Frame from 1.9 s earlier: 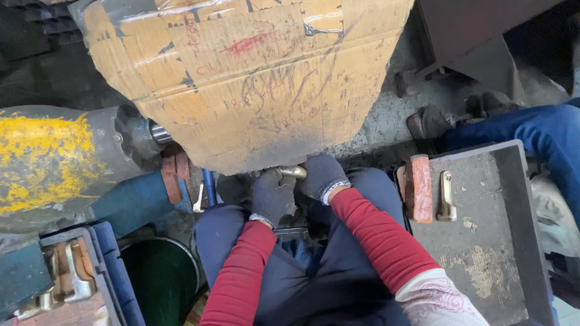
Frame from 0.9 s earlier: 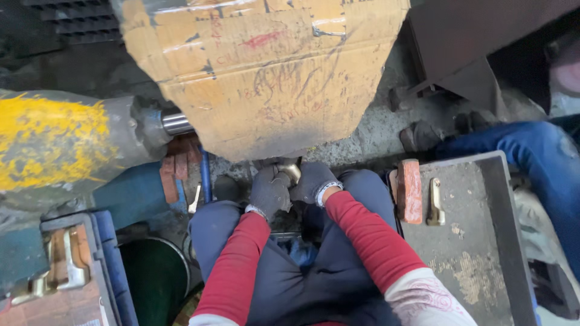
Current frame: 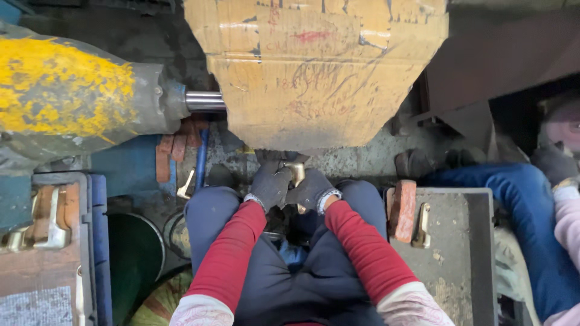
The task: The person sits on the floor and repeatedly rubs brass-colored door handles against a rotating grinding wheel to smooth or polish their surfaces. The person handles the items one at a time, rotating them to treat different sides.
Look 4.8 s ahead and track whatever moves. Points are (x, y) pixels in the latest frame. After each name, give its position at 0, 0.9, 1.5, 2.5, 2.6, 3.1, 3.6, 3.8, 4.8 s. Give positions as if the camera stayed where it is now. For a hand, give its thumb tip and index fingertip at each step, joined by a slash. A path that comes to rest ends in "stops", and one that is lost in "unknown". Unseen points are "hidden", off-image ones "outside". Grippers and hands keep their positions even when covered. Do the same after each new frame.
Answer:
brass door handle: (297, 177) (291, 177) (294, 181) (293, 182) (294, 179) (290, 174) (286, 185) (298, 214) (323, 239)
left hand: (287, 170)/(288, 169) (283, 169)/(287, 171) (288, 174)/(289, 173) (289, 183)/(289, 177) (288, 185)/(288, 181) (286, 174)/(287, 169) (270, 182)/(272, 170) (282, 229)/(290, 204) (305, 252)/(318, 223)
right hand: (285, 196)/(290, 180) (270, 196)/(270, 184) (273, 201)/(272, 202) (276, 194)/(272, 202) (279, 192)/(275, 196) (271, 183)/(272, 195) (271, 215)/(266, 197) (279, 241)/(269, 216) (293, 242)/(300, 226)

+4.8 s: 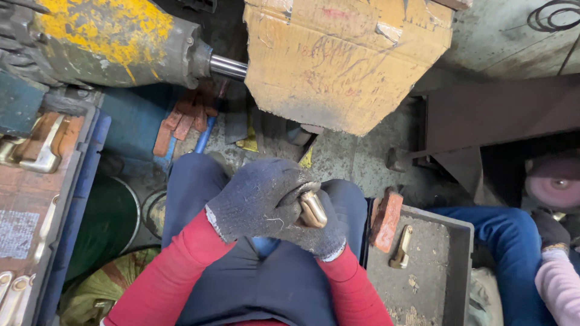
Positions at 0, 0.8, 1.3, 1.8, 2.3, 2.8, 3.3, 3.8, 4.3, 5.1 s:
brass door handle: (312, 210) (289, 168) (292, 167) (287, 161) (293, 186) (289, 163) (290, 163) (287, 158) (291, 179) (295, 159)
left hand: (295, 204)/(313, 181) (287, 183)/(286, 165) (293, 172)/(287, 167) (295, 160)/(285, 162) (293, 206)/(295, 164) (292, 180)/(285, 162) (295, 167)/(290, 160) (294, 174)/(295, 157) (292, 197)/(291, 160) (298, 166)/(286, 165)
right hand: (280, 218)/(291, 202) (274, 190)/(281, 176) (274, 185)/(277, 169) (280, 193)/(271, 185) (276, 194)/(283, 179) (287, 177)/(287, 162) (298, 170)/(302, 165) (285, 174)/(287, 149) (300, 179)/(299, 169) (295, 173)/(289, 158)

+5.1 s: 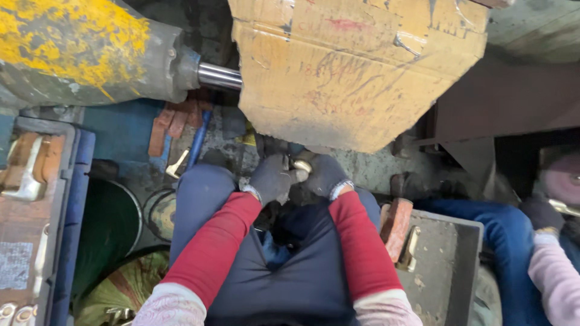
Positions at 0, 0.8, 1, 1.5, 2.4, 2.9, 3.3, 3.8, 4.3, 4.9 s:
brass door handle: (302, 166) (295, 174) (291, 170) (289, 166) (310, 232) (314, 232) (315, 232) (313, 230) (313, 227) (269, 165)
left hand: (305, 176)/(293, 173) (292, 185)/(275, 171) (287, 178)/(271, 165) (276, 163)/(270, 155) (268, 234)/(268, 201) (270, 232)/(272, 207) (270, 233)/(273, 208) (268, 235)/(268, 209) (270, 229)/(271, 207) (241, 164)/(239, 157)
right hand: (302, 181)/(295, 164) (278, 191)/(279, 177) (283, 175)/(282, 177) (279, 167)/(278, 167) (286, 239)/(292, 228) (292, 240)/(299, 226) (291, 238)/(292, 232) (291, 240)/(298, 222) (288, 239)/(287, 237) (253, 176)/(256, 169)

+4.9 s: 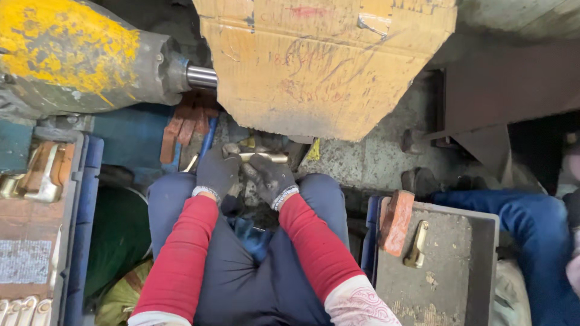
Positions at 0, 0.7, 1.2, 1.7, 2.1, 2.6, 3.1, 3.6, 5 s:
brass door handle: (266, 158) (265, 158) (265, 146) (271, 226) (269, 234) (243, 235) (264, 175) (260, 162) (306, 169)
left hand: (237, 157)/(235, 151) (238, 152)/(238, 147) (239, 153)/(231, 148) (233, 238)/(230, 219) (232, 253)/(224, 231) (247, 270)/(254, 203) (255, 197)/(245, 155) (266, 173)/(247, 160) (293, 190)/(288, 178)
right hand: (250, 170)/(253, 163) (253, 167)/(252, 157) (259, 150)/(252, 149) (253, 256)/(257, 242) (255, 244)/(250, 222) (257, 255)/(246, 235) (300, 179)/(292, 169) (284, 154)/(279, 154) (319, 155)/(305, 152)

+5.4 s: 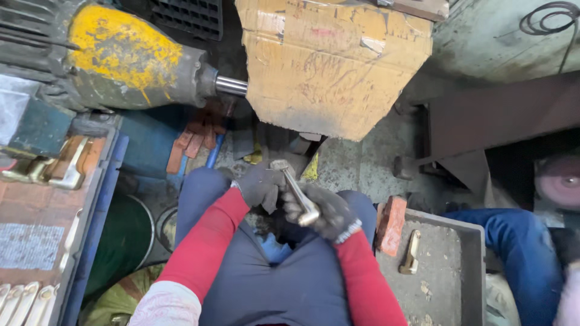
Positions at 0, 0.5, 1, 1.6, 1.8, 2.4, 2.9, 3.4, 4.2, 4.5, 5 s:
brass door handle: (300, 197) (312, 177) (307, 176) (284, 161) (283, 168) (274, 173) (275, 171) (293, 165) (297, 185) (296, 188) (294, 189)
left hand: (282, 179)/(288, 178) (295, 170)/(290, 162) (293, 175)/(293, 174) (273, 158)/(275, 155) (266, 170)/(269, 168) (279, 172)/(274, 169) (283, 169)/(279, 165) (275, 169)/(273, 161) (291, 170)/(291, 172) (287, 179)/(284, 177) (287, 186)/(286, 186)
right hand: (306, 187)/(287, 188) (308, 188)/(307, 169) (301, 179)/(296, 173) (295, 173)/(295, 165) (310, 170)/(299, 167) (303, 157)/(285, 163) (295, 160)/(285, 160) (314, 157)/(303, 161) (312, 167)/(293, 166) (312, 165)/(294, 163) (299, 172)/(286, 168)

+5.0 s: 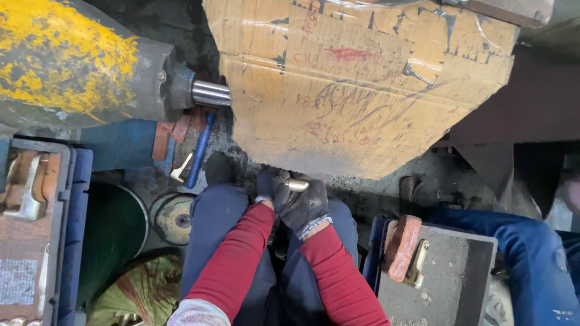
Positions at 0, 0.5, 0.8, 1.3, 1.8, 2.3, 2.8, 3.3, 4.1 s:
brass door handle: (295, 184) (294, 171) (286, 164) (280, 251) (277, 254) (280, 260) (288, 260) (288, 191) (285, 159)
reddish polishing compound bar: (403, 247) (403, 247) (403, 247) (403, 247) (403, 247) (403, 247) (403, 247) (416, 230) (303, 207)
left hand: (287, 172)/(286, 172) (282, 156)/(276, 154) (274, 150)/(270, 149) (262, 222)/(273, 212) (254, 254)/(266, 237) (256, 275)/(274, 245) (272, 219)/(284, 203) (262, 167)/(264, 163) (266, 143)/(265, 147)
right hand: (303, 171)/(287, 168) (301, 160)/(289, 151) (294, 149)/(274, 150) (274, 271)/(264, 233) (265, 262)/(265, 229) (266, 264)/(274, 228) (313, 268)/(275, 265) (398, 222)/(428, 216) (294, 203)/(307, 176)

